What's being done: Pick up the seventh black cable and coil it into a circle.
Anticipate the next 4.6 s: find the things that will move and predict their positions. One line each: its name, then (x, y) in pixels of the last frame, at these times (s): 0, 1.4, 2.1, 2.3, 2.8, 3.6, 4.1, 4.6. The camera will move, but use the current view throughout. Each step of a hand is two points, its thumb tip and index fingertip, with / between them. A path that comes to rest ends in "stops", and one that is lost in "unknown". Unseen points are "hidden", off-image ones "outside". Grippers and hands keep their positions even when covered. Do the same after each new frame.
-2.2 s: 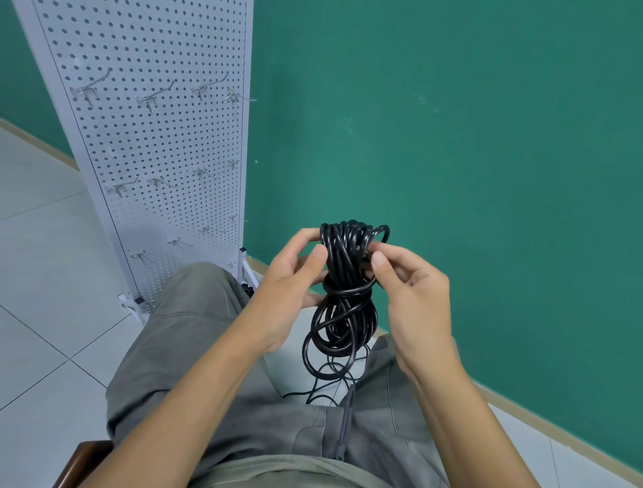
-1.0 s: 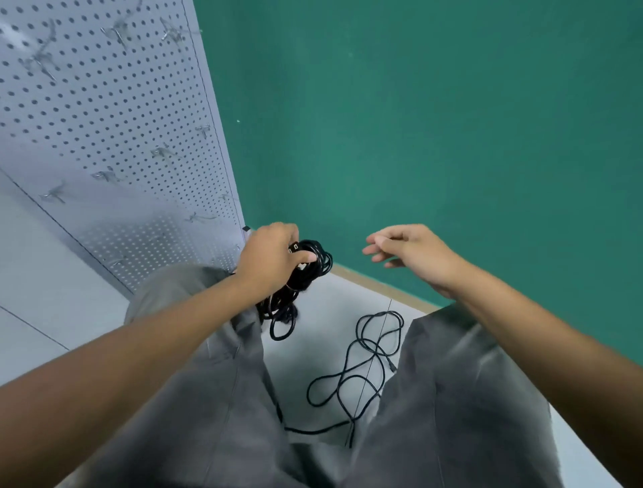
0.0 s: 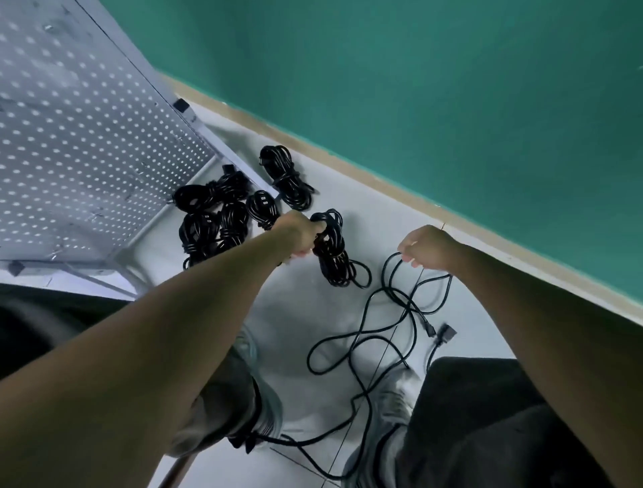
black power cable with plug: (377, 337) (375, 318) (377, 411) outside hidden hidden hidden hidden
left hand: (320, 225)/(306, 248) (336, 228)/(327, 238) (421, 237)/(416, 277) (444, 308)/(460, 404) unknown
right hand: (408, 251)/(404, 257) (386, 266)/(385, 265) (406, 185)/(405, 203) (508, 216)/(472, 192) outside unknown

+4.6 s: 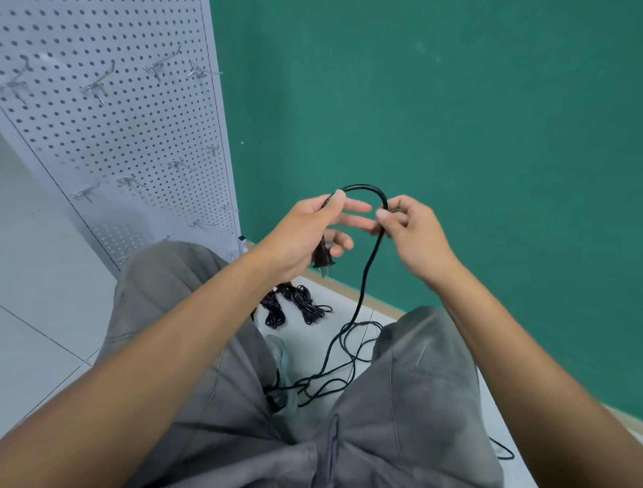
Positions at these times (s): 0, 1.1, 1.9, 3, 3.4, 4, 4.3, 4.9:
black power cable with plug: (366, 277) (373, 281) (357, 240) (311, 231) (290, 238) (321, 237) (318, 221) (302, 227)
left hand: (342, 194)/(363, 213) (318, 205)/(340, 210) (372, 222)/(378, 244) (302, 154)/(307, 176) (276, 148)/(272, 171) (317, 211)/(328, 235) (325, 227)/(327, 236) (305, 224)/(308, 248)
right hand: (380, 211)/(379, 219) (347, 231)/(355, 248) (381, 190)/(372, 203) (324, 261)/(301, 275) (329, 269)/(317, 276) (335, 205)/(361, 212) (339, 207)/(349, 207) (339, 173)/(324, 190)

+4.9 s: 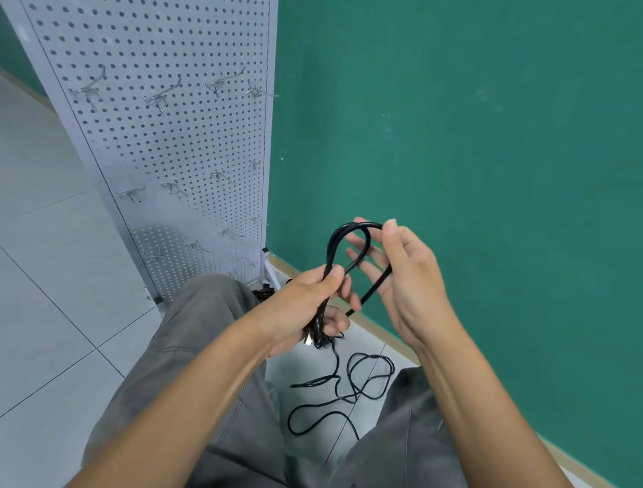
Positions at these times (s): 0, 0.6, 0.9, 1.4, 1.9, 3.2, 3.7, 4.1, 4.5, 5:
black power cable with plug: (340, 270) (335, 297) (315, 324) (309, 324) (246, 295) (313, 310) (371, 268) (377, 299) (366, 280) (366, 273)
left hand: (343, 266)/(343, 292) (338, 295)/(358, 314) (351, 332)/(342, 346) (333, 357)/(328, 367) (246, 259)/(261, 303) (333, 320)/(321, 341) (381, 278)/(376, 293) (382, 306)/(376, 324) (372, 287)/(373, 300) (369, 279)/(372, 288)
right hand: (388, 222)/(368, 236) (379, 238)/(336, 233) (353, 227)/(296, 242) (347, 217)/(298, 230) (326, 273)/(248, 301) (311, 315)/(347, 303) (397, 261)/(418, 282) (393, 263)/(390, 270) (388, 246)/(383, 253) (386, 238)/(377, 246)

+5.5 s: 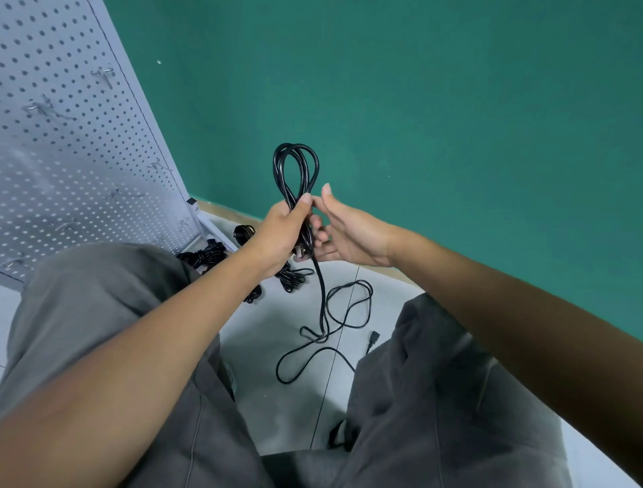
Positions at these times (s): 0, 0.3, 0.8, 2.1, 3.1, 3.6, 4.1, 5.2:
black power cable with plug: (299, 199) (282, 202) (262, 200) (314, 234) (316, 233) (325, 233) hidden hidden
left hand: (310, 195)/(316, 222) (292, 195)/(297, 218) (268, 194)/(272, 209) (344, 252)/(338, 257) (335, 239)/(330, 262) (360, 259)/(356, 281) unknown
right hand: (318, 184)/(306, 221) (310, 234)/(300, 259) (313, 255)/(308, 266) (323, 246)/(329, 234) (341, 200)/(340, 224) (357, 160)/(357, 192) unknown

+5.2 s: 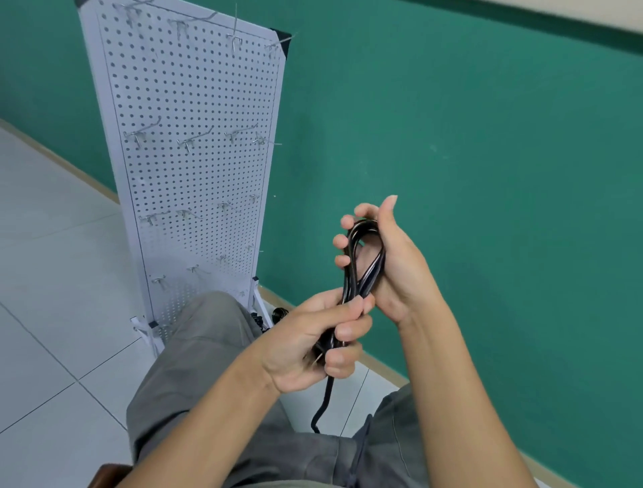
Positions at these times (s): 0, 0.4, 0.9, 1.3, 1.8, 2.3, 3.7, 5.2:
black power cable with plug: (356, 282) (273, 243) (206, 236) (235, 246) (309, 272) (306, 265) (338, 306) (350, 322)
left hand: (373, 302)/(365, 309) (291, 241)/(292, 252) (220, 222)/(223, 237) (253, 248)/(251, 258) (317, 276)/(322, 293) (330, 279)/(322, 293) (351, 313)/(345, 336) (368, 343)/(349, 357)
right hand: (386, 194)/(352, 214) (330, 250)/(281, 260) (265, 323)/(267, 337) (299, 296)/(283, 286) (326, 283)/(343, 274) (324, 282)/(324, 291) (351, 253)/(346, 248) (414, 246)/(361, 266)

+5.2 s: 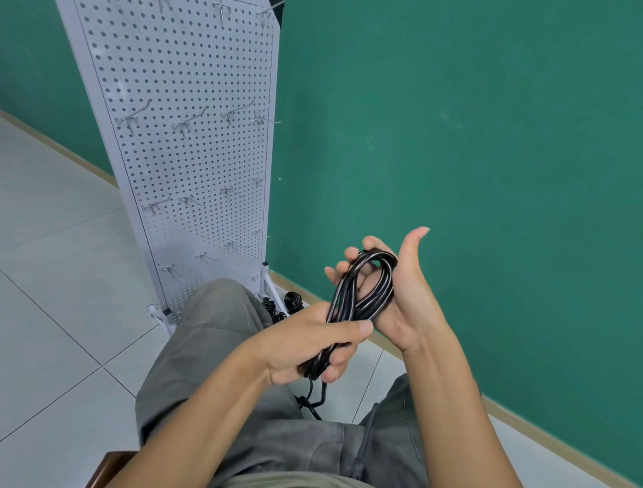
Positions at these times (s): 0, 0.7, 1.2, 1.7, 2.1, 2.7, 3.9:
black power cable with plug: (352, 307) (210, 229) (208, 232) (307, 265) (295, 260) (296, 271) (299, 266)
left hand: (372, 329)/(351, 344) (222, 210)/(234, 235) (227, 224)/(242, 255) (291, 251)/(325, 307) (318, 262)/(323, 280) (323, 277)/(317, 297) (329, 267)/(325, 294)
right hand: (421, 223)/(362, 247) (284, 293)/(266, 331) (294, 283)/(271, 279) (313, 279)/(343, 261) (334, 259)/(334, 265) (357, 249)/(349, 266) (355, 254)/(318, 250)

